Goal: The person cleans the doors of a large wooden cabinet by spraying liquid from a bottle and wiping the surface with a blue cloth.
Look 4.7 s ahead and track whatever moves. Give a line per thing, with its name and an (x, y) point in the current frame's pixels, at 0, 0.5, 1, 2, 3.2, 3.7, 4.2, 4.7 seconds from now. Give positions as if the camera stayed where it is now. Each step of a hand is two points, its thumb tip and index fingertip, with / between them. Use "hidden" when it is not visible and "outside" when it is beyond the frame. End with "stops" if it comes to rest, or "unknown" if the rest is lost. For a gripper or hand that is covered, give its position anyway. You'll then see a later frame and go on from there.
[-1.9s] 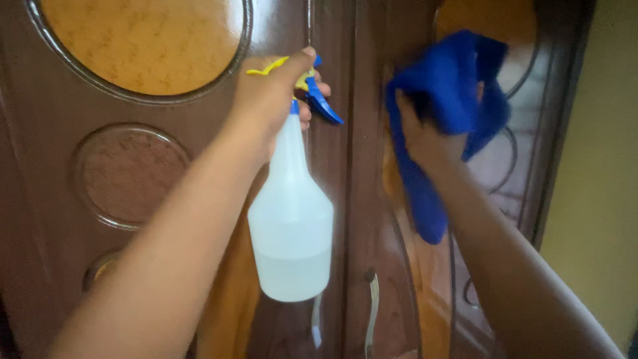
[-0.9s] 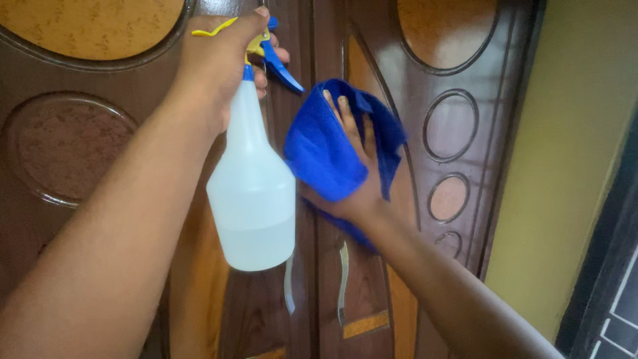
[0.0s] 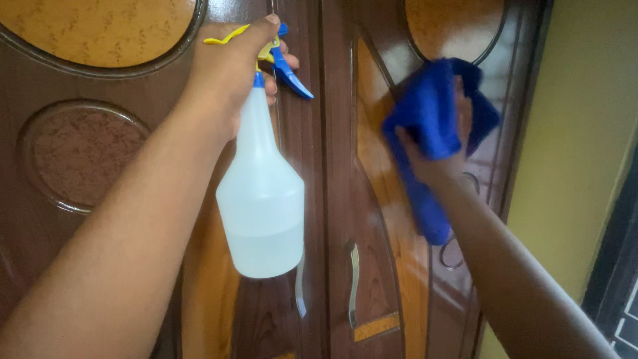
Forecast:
blue cloth: (437, 128) (493, 155) (492, 140) (378, 136) (479, 209) (467, 234) (432, 214) (424, 200)
left hand: (277, 19)/(280, 43) (276, 25)/(282, 46) (280, 29)/(284, 54) (280, 18)/(284, 40) (287, 33)/(290, 56) (287, 32)/(289, 56) (279, 26)/(280, 52) (262, 38)/(278, 62)
right hand: (400, 131)/(435, 88) (478, 133)/(480, 128) (479, 106)/(491, 109) (348, 154)/(356, 94) (461, 195)/(477, 186) (460, 201)/(476, 198) (403, 199)/(416, 195) (385, 199)/(398, 187)

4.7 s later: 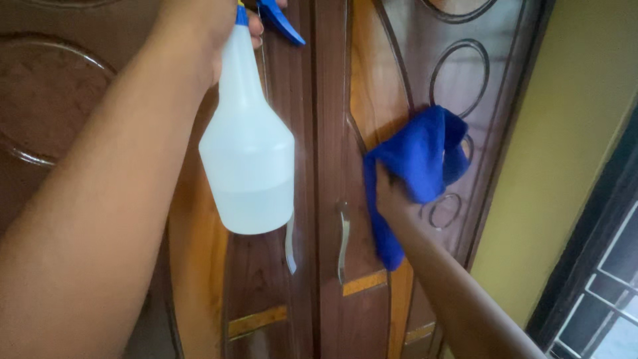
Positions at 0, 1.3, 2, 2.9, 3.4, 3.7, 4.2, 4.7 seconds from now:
translucent spray bottle with yellow and blue trigger: (245, 136) (250, 297) (241, 324) (235, 357) outside outside outside outside
blue cloth: (417, 166) (405, 189) (454, 217) (406, 252) (373, 280) (381, 290) (397, 293) (415, 289)
left hand: outside/(266, 1) (264, 176)/(269, 186) (254, 202)/(259, 210) (248, 238)/(254, 241) (266, 244)/(272, 248) (266, 261)/(270, 265) (250, 274)/(254, 281) (245, 282)/(250, 287)
right hand: (378, 163)/(392, 151) (375, 195)/(392, 172) (435, 215)/(446, 208) (374, 247)/(380, 237) (357, 279)/(363, 261) (371, 288)/(376, 271) (386, 285)/(390, 280) (413, 263)/(413, 269)

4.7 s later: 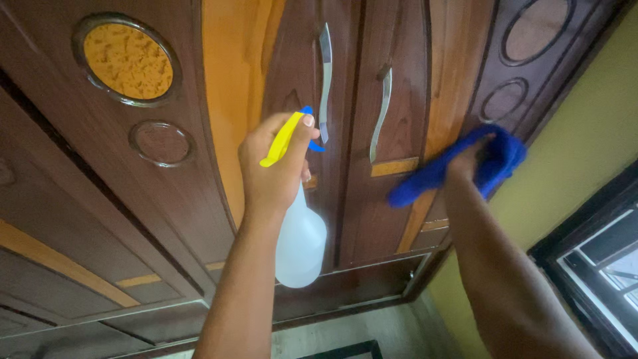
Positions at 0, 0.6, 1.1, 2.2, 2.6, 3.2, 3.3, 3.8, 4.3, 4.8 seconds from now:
translucent spray bottle with yellow and blue trigger: (297, 213) (300, 223) (292, 227) (302, 225) (301, 226) (301, 225) (301, 226) (301, 226) (299, 230) (298, 232)
blue cloth: (474, 165) (463, 197) (485, 163) (435, 162) (450, 171) (480, 175) (483, 179) (496, 191) (480, 189) (433, 179)
left hand: (309, 117)/(312, 127) (309, 133)/(311, 140) (290, 139)/(293, 144) (300, 141)/(303, 148) (300, 146)/(304, 149) (302, 148)/(303, 151) (302, 147)/(305, 153) (303, 149)/(306, 154) stops
right hand: (480, 137)/(477, 144) (494, 167)/(473, 178) (477, 132)/(461, 149) (398, 162)/(415, 142) (413, 169)/(435, 157) (459, 158)/(474, 157) (469, 158)/(481, 159) (503, 158)/(497, 160) (485, 161)/(482, 170) (405, 160)/(400, 168)

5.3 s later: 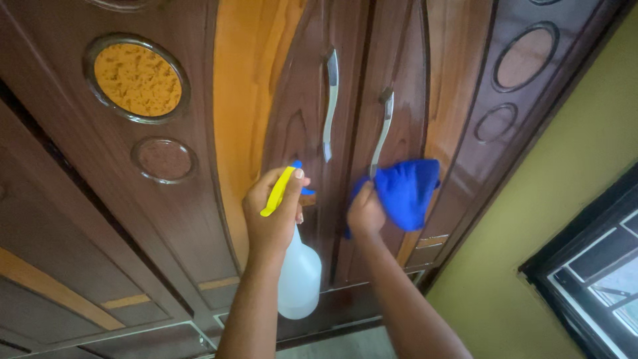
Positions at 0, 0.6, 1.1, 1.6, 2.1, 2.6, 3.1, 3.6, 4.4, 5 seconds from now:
translucent spray bottle with yellow and blue trigger: (295, 249) (293, 248) (295, 245) (301, 239) (307, 234) (310, 227) (308, 231) (302, 242) (294, 251) (298, 249)
blue cloth: (401, 193) (385, 215) (407, 215) (426, 219) (446, 226) (460, 230) (441, 236) (387, 233) (361, 233) (384, 238)
left hand: (298, 173)/(301, 174) (293, 174)/(297, 178) (298, 177)/(301, 181) (309, 176)/(312, 180) (312, 176)/(317, 179) (318, 176)/(322, 178) (317, 176)/(323, 177) (314, 181)/(320, 181) (309, 189)/(316, 192) (312, 189)/(317, 193)
right hand: (365, 186)/(366, 188) (358, 202)/(367, 207) (407, 191)/(397, 198) (436, 193)/(420, 191) (465, 206)/(446, 193) (483, 210)/(467, 200) (457, 214)/(442, 203) (390, 211)/(383, 216) (366, 205)/(344, 209) (403, 213)/(387, 208)

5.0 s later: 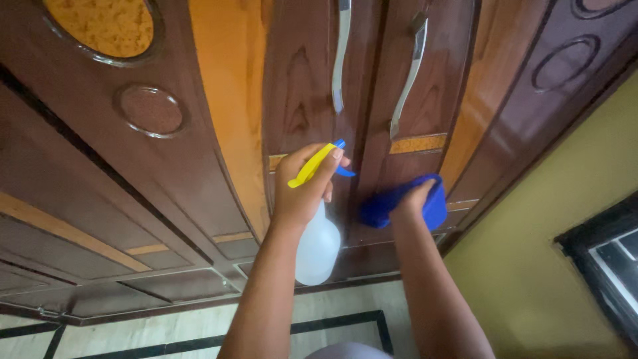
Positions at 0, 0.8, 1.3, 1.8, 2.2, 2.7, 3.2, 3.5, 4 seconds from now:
translucent spray bottle with yellow and blue trigger: (317, 220) (330, 204) (332, 202) (333, 207) (326, 216) (322, 224) (323, 227) (323, 228) (323, 234)
blue cloth: (409, 202) (466, 214) (496, 212) (457, 220) (409, 227) (370, 229) (376, 236) (384, 238) (435, 241)
left hand: (337, 152)/(342, 156) (345, 143)/(348, 145) (351, 146)/(356, 150) (349, 148)/(352, 151) (344, 158)/(347, 158) (338, 166)/(341, 167) (338, 171)/(341, 170) (338, 174)/(340, 175) (339, 185)/(341, 189)
right hand: (434, 177)/(415, 171) (496, 189)/(479, 175) (534, 177)/(510, 158) (483, 197)/(465, 189) (434, 202)/(413, 188) (395, 212)/(366, 214) (400, 216)/(372, 215) (411, 220)/(386, 215) (464, 223)/(441, 212)

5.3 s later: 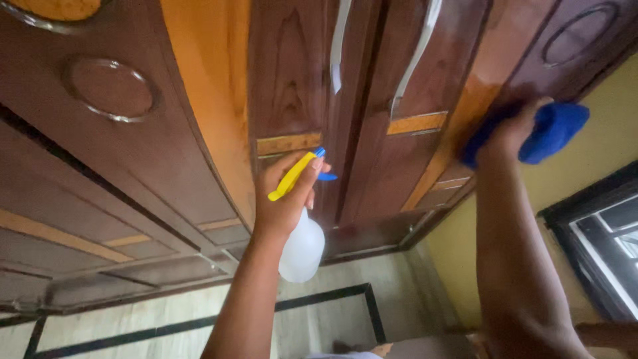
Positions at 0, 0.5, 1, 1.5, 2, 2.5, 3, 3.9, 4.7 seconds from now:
translucent spray bottle with yellow and blue trigger: (301, 221) (294, 229) (287, 232) (288, 234) (266, 228) (271, 212) (280, 206) (276, 195) (275, 201)
blue cloth: (533, 132) (583, 48) outside outside outside outside outside outside outside
left hand: (316, 161)/(321, 161) (307, 162)/(315, 160) (297, 162)/(306, 156) (297, 161)/(308, 158) (269, 150)/(281, 140) (282, 139)/(296, 145) (295, 132)/(308, 138) (286, 128)/(299, 135) (284, 128)/(297, 129)
right hand: (544, 98)/(517, 92) (531, 51)/(548, 25) outside outside outside outside outside outside outside

